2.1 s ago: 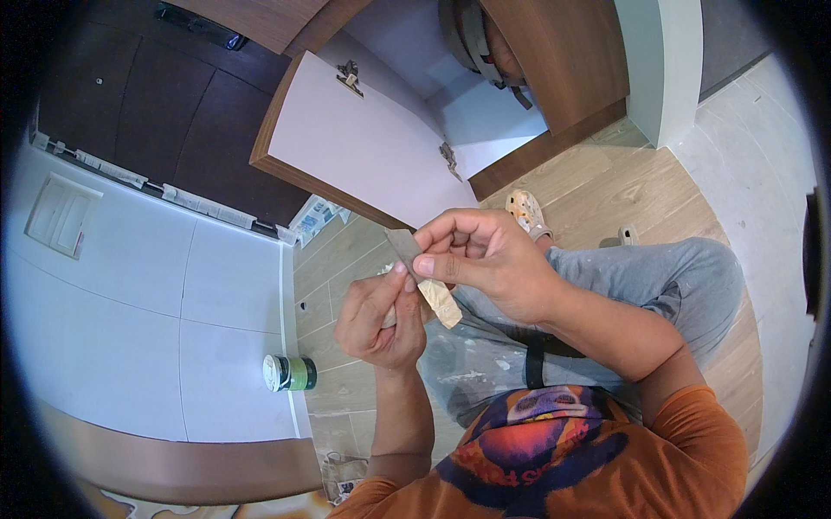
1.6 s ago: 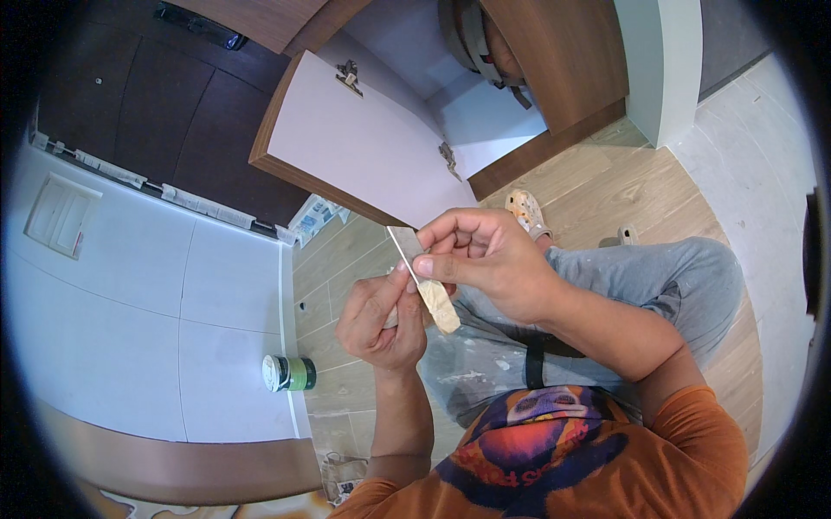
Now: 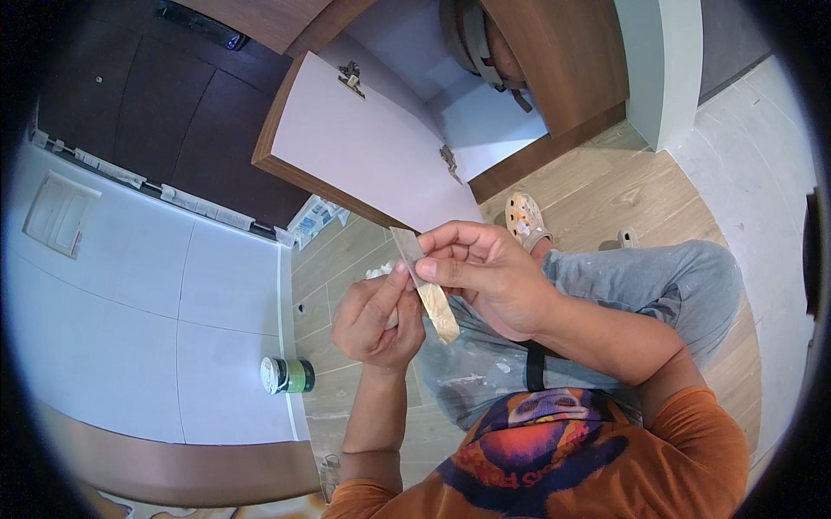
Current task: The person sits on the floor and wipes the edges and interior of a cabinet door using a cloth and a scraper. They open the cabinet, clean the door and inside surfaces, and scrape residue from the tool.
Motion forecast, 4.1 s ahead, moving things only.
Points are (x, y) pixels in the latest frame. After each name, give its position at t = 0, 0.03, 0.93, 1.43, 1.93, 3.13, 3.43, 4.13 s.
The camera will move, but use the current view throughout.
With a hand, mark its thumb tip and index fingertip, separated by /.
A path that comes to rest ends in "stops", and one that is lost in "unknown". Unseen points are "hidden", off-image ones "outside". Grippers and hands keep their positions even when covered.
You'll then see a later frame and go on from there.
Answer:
metal scraper blade with taped handle: (425, 284) (424, 285) (426, 284) (426, 279) (427, 280) (457, 237) (448, 251) (441, 253)
crumpled white cloth: (387, 306) (387, 307) (375, 267) (377, 269) (378, 270) (418, 326) (418, 332) (421, 318)
left hand: (398, 276)/(401, 262) (398, 276)/(401, 262) (408, 270)/(412, 264) (398, 270)/(405, 259) (404, 273)/(408, 261) (379, 284)/(366, 284) (384, 296)/(369, 287) (379, 279)/(386, 282)
right hand: (426, 263)/(413, 252) (426, 263)/(413, 252) (427, 259)/(417, 250) (429, 257)/(415, 247) (425, 259)/(415, 248) (455, 219)/(448, 209) (439, 246)/(434, 233) (432, 250)/(427, 239)

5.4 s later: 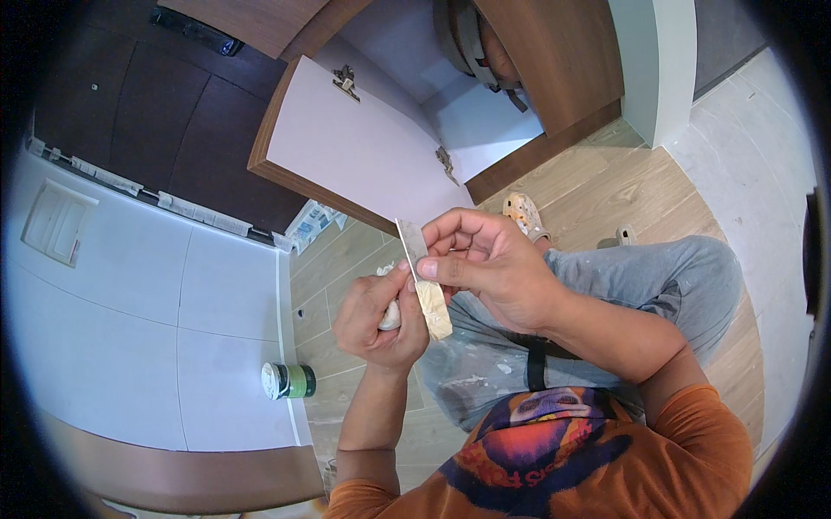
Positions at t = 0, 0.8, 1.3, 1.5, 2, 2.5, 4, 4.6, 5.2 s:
crumpled white cloth: (391, 313) (396, 313) (378, 275) (377, 278) (389, 309) (391, 309) (416, 326) (415, 327) (387, 316)
left hand: (405, 277)/(405, 262) (416, 278)/(405, 262) (415, 278)/(409, 265) (417, 280)/(414, 270) (402, 278)/(405, 269) (408, 282)/(407, 270) (364, 278)/(376, 289) (377, 290)/(382, 284) (403, 286)/(400, 275)

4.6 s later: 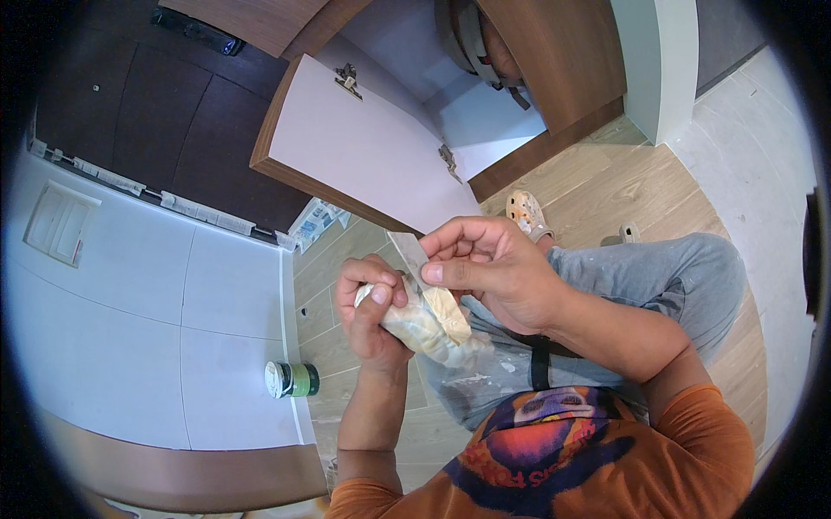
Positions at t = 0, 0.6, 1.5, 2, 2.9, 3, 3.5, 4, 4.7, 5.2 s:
metal scraper blade with taped handle: (431, 285) (422, 287) (425, 287) (425, 289) (430, 279) (428, 285) (424, 291) (423, 289) (417, 291) (436, 260)
crumpled white cloth: (418, 324) (390, 314) (394, 316) (394, 305) (391, 312) (391, 313) (395, 313) (397, 308) (381, 280) (389, 306)
left hand: (380, 288)/(385, 282) (407, 284)/(403, 273) (409, 282)/(407, 271) (432, 288)/(406, 273) (410, 276)/(402, 269) (406, 276)/(400, 270) (411, 281)/(403, 270) (450, 292)/(403, 268) (437, 287)/(407, 282) (413, 279)/(392, 286)
right hand: (430, 268)/(418, 253) (425, 270)/(419, 255) (425, 271)/(422, 257) (428, 271)/(421, 258) (436, 258)/(421, 245) (435, 262)/(419, 251) (424, 271)/(416, 260) (422, 270)/(419, 259) (423, 271)/(419, 264) (443, 238)/(438, 227)

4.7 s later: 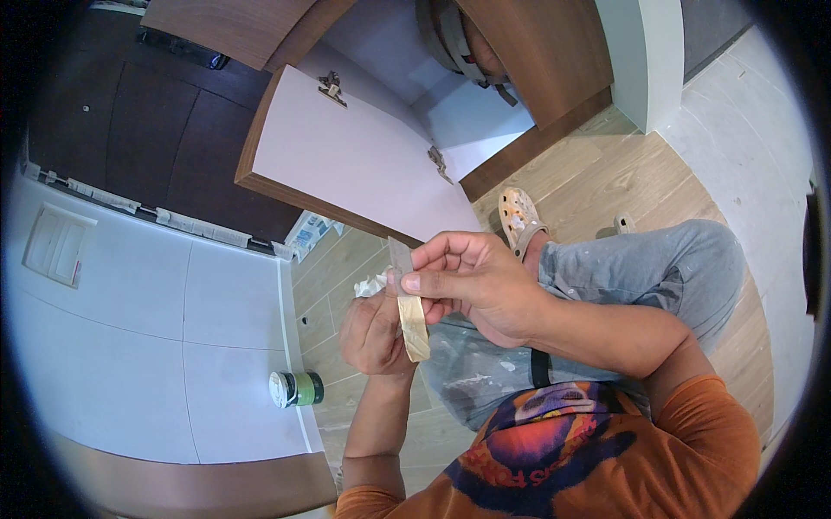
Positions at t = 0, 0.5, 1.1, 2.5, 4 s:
metal scraper blade with taped handle: (408, 297) (425, 265) (426, 266) (408, 305) (406, 310)
crumpled white cloth: (373, 287) (382, 313) (406, 338) (377, 320) (372, 288)
left hand: (429, 291)/(399, 288) (404, 285)/(385, 293) (346, 302)/(357, 305) (405, 291)/(392, 284) (426, 299)/(395, 291)
right hand: (412, 277)/(409, 270) (431, 243)/(425, 231) (430, 248)/(421, 231) (414, 285)/(414, 274) (416, 287)/(414, 281)

